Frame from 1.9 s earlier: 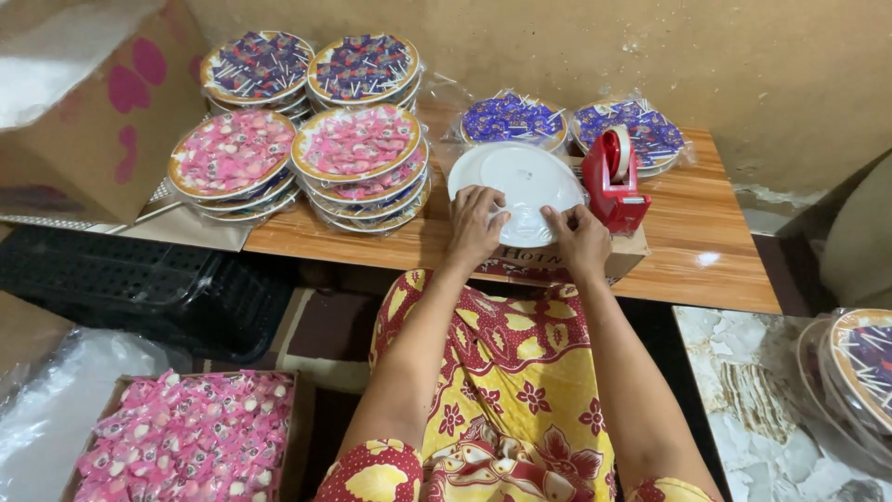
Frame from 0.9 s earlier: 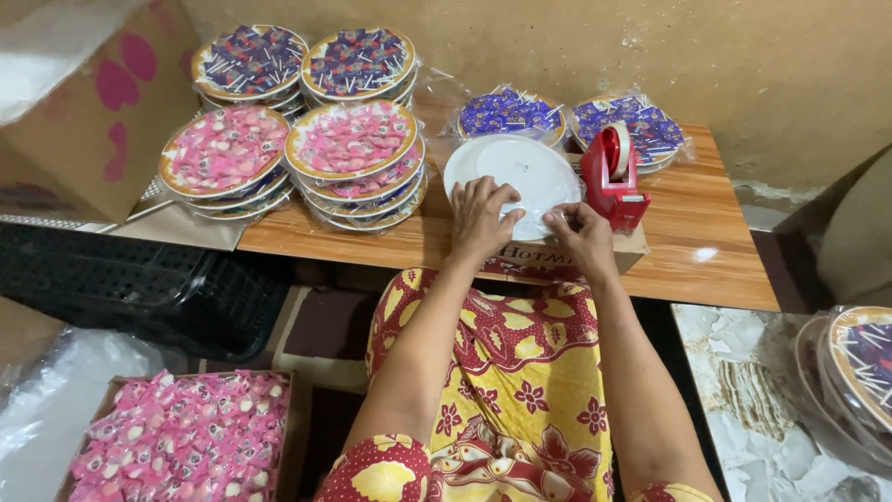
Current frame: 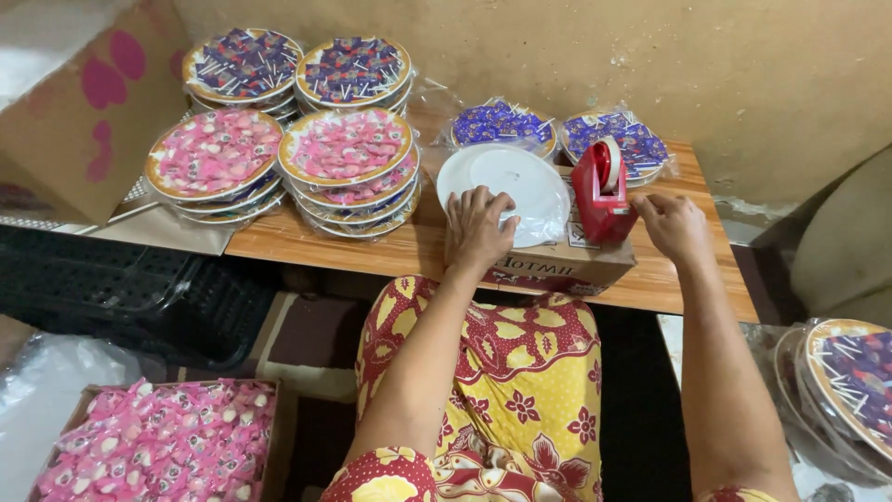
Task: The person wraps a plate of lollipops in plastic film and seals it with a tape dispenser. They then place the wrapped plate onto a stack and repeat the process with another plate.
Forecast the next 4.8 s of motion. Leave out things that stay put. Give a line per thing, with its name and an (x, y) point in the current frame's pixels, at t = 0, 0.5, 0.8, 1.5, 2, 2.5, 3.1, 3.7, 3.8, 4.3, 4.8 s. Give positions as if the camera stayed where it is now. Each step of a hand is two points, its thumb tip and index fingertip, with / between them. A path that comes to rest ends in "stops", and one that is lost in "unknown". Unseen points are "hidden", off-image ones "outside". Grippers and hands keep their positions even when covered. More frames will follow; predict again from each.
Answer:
right hand: (635, 201)/(638, 208) (624, 205)/(632, 203) (635, 203)/(639, 208) (630, 220)/(635, 220) (626, 219)/(627, 226) (626, 230)/(625, 233) (536, 215)/(549, 194) (535, 217)/(520, 215) (528, 218)/(518, 213) (519, 220)/(520, 210) (520, 220)/(527, 197)

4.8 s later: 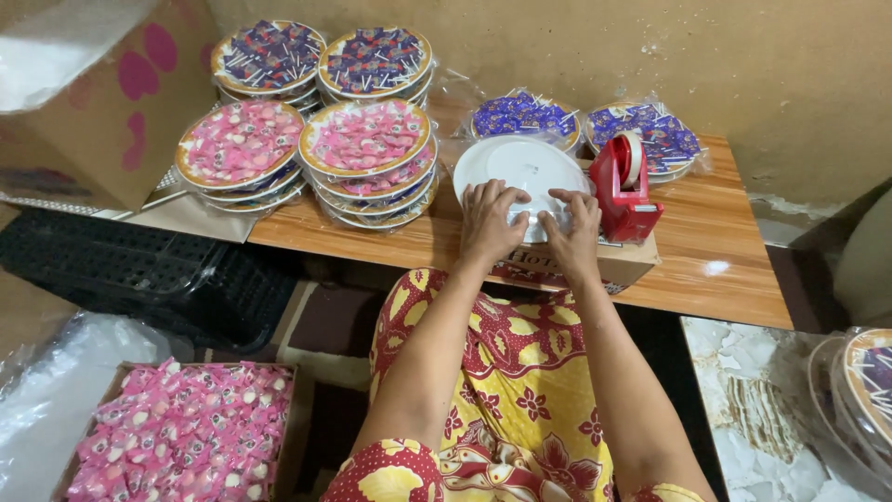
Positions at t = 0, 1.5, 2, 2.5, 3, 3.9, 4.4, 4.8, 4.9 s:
left hand: (525, 216)/(524, 202) (513, 210)/(497, 202) (516, 190)/(492, 170) (499, 207)/(487, 182) (512, 211)/(511, 199) (505, 191)/(516, 175) (523, 234)/(523, 238) (530, 232)/(528, 230) (529, 230)/(526, 230)
right hand: (539, 217)/(548, 194) (587, 222)/(586, 187) (590, 217)/(585, 185) (598, 219)/(594, 188) (590, 226)/(589, 196) (540, 246)/(549, 246) (551, 246)/(547, 238) (548, 237)/(549, 241) (545, 229)/(551, 234)

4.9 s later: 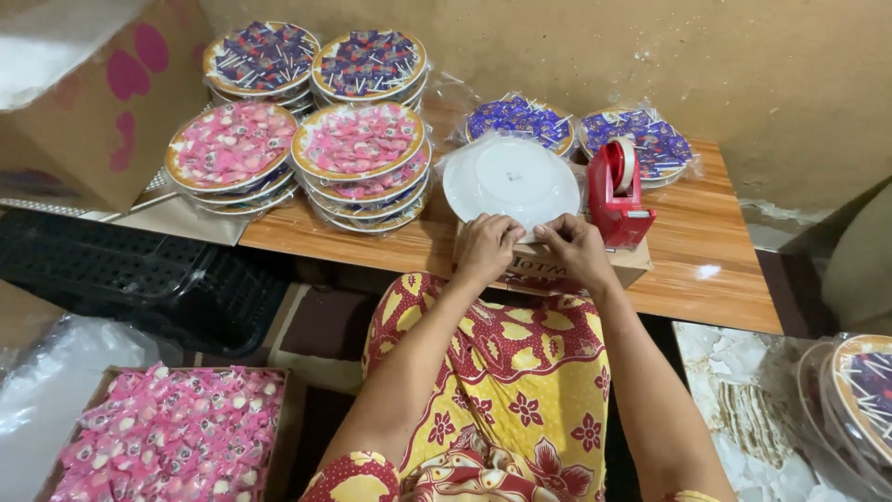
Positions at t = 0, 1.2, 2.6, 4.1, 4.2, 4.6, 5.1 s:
left hand: (520, 234)/(517, 234) (513, 231)/(508, 232) (513, 222)/(504, 229) (523, 225)/(522, 206) stops
right hand: (535, 233)/(541, 238) (534, 242)/(536, 236) (539, 228)/(549, 228) (655, 211)/(656, 215) (649, 211)/(652, 215) (646, 205)/(650, 208) (649, 222)/(652, 225)

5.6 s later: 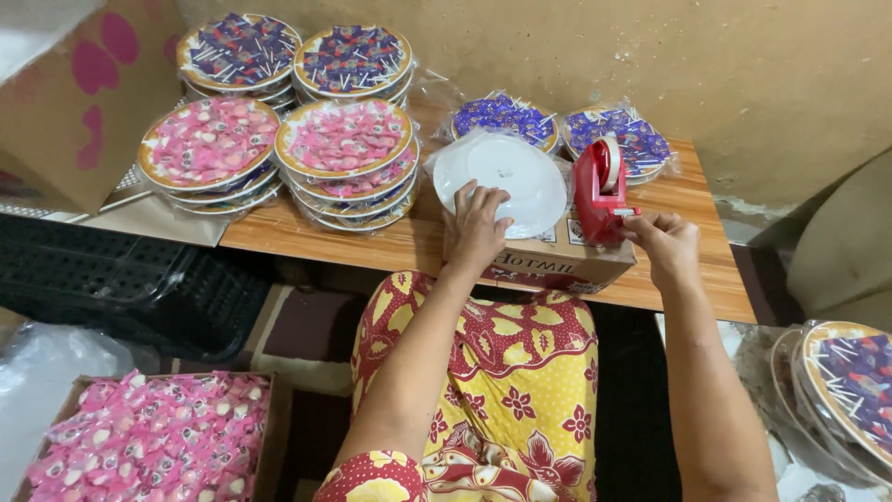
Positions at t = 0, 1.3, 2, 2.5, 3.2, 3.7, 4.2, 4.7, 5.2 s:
left hand: (510, 218)/(508, 200) (507, 217)/(505, 199) (507, 216)/(506, 198) (507, 218)/(506, 198) (507, 220)/(507, 200) (510, 186)/(474, 163) (484, 203)/(469, 161) (497, 200)/(469, 169) (482, 179)/(468, 145)
right hand: (625, 220)/(631, 224) (524, 221)/(541, 196) (520, 228)/(519, 218) (519, 226)/(521, 216) (514, 218)/(537, 202) (547, 205)/(553, 204) (562, 207)/(553, 199) (565, 215)/(553, 205) (538, 257)/(556, 223)

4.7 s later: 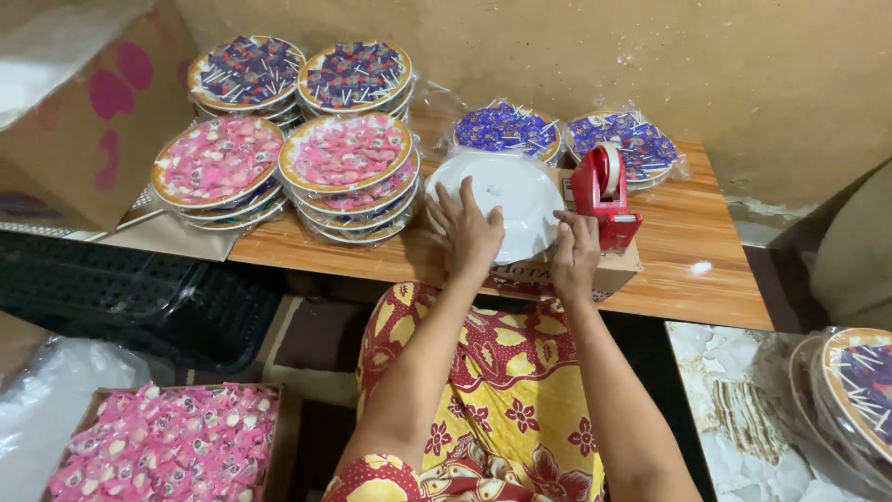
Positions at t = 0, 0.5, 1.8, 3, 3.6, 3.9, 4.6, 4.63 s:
white plate wrapped in clear plastic film: (495, 206) (503, 196) stops
left hand: (496, 209)/(468, 179) (482, 189)/(467, 155) (508, 240)/(505, 243) (510, 240)/(511, 235) (508, 227)/(499, 234) (507, 228)/(496, 233) (502, 231)/(505, 234) (502, 232)/(505, 233)
right hand: (564, 223)/(552, 214) (538, 266)/(555, 232) (525, 248)/(528, 245) (524, 247)/(522, 236) (523, 235)/(536, 238) stops

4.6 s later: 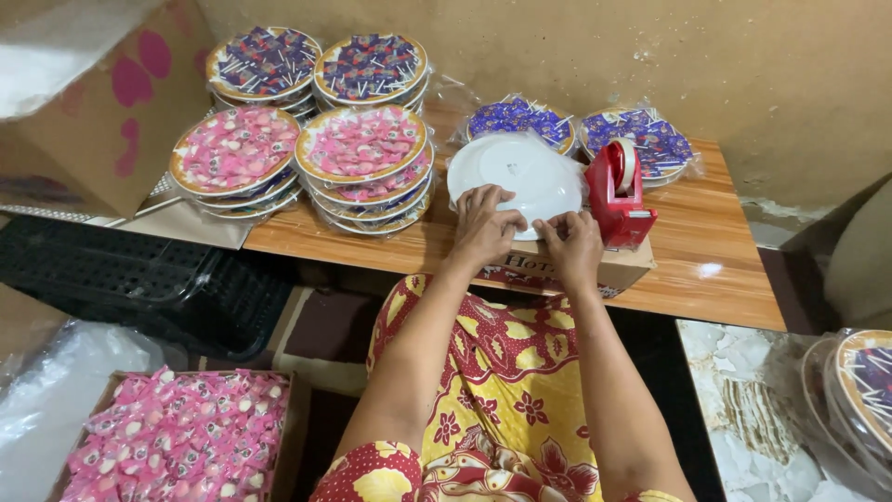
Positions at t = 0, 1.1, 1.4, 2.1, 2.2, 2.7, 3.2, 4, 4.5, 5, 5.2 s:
right hand: (535, 226)/(552, 232) (648, 209)/(652, 211) (641, 207)/(647, 208) (647, 206)/(652, 214) (646, 207)/(653, 215) (645, 219)/(651, 219) (646, 225)/(651, 225) (645, 221)/(651, 221) (645, 233)/(648, 234) (539, 226)/(560, 204) (534, 227)/(555, 195)

